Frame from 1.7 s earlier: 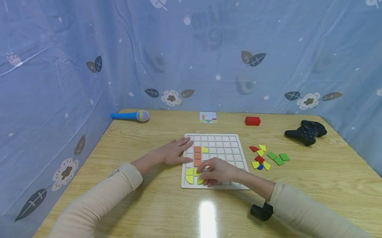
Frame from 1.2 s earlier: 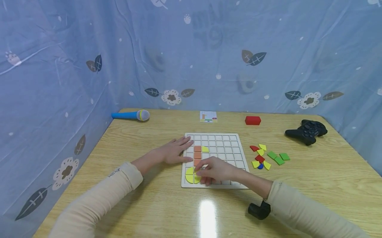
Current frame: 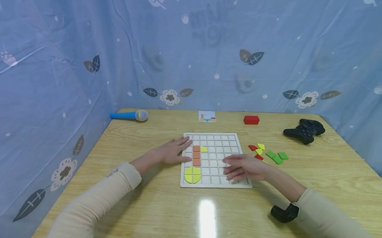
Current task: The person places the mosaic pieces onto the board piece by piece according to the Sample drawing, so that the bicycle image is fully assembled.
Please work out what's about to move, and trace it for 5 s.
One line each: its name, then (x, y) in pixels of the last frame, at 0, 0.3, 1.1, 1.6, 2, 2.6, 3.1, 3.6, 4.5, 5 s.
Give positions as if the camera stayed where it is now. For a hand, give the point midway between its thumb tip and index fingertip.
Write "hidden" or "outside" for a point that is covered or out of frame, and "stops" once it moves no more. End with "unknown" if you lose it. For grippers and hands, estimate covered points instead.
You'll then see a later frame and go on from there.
green square tile: (278, 160) (278, 160) (278, 160) (278, 160) (278, 160) (278, 160) (276, 160) (280, 157) (252, 158) (235, 163)
right hand: (227, 162) (241, 160) (272, 152) (281, 149) (283, 148) (280, 155) (276, 160) (279, 159) (254, 156) (237, 162)

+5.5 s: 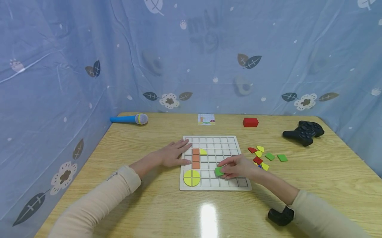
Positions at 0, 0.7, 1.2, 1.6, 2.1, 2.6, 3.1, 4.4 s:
green square tile: (218, 172) (210, 172) (207, 172) stops
right hand: (221, 169) (211, 170) (208, 171) (207, 171) (206, 169) (206, 169) (211, 167) (275, 134)

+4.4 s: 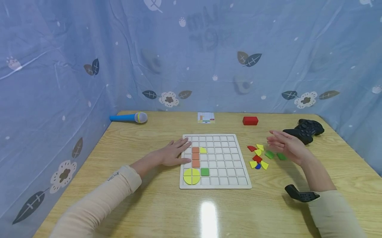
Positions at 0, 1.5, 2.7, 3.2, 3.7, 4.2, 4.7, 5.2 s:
green square tile: (281, 156) (279, 154) (281, 146) (270, 137) (255, 140) (238, 151) (224, 165) (216, 170)
right hand: (274, 133) (279, 151) (281, 146) (274, 136) (258, 138) (241, 150) (227, 164) (219, 168)

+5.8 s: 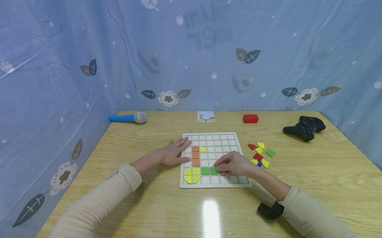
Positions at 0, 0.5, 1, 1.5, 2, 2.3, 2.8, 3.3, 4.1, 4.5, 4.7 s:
green square tile: (270, 153) (270, 153) (270, 153) (270, 153) (270, 153) (270, 153) (270, 153) (269, 152) (267, 151) (259, 150) (256, 150)
right hand: (216, 168) (215, 165) (220, 163) (239, 155) (265, 145) (273, 142) (274, 146) (269, 150) (268, 149) (261, 151) (259, 150)

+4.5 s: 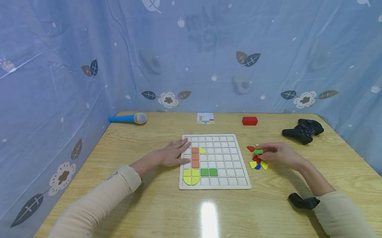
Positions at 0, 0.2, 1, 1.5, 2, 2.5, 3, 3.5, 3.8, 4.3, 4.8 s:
green square tile: (258, 151) (256, 152) (244, 154) (235, 159) (227, 165) (223, 170) stops
right hand: (261, 153) (258, 152) (245, 151) (238, 157) (230, 163) (225, 168) (225, 167) (233, 162) (242, 156) (257, 148) (268, 145)

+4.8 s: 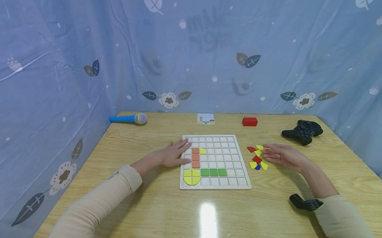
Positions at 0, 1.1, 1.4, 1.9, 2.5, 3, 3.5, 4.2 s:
small blue tile: (258, 167) (258, 167) (258, 167) (258, 167) (257, 167) (261, 162) (264, 159) (265, 160)
right hand: (268, 146) (261, 153) (259, 157) (258, 164) (257, 165) (260, 161) (264, 158) (263, 159)

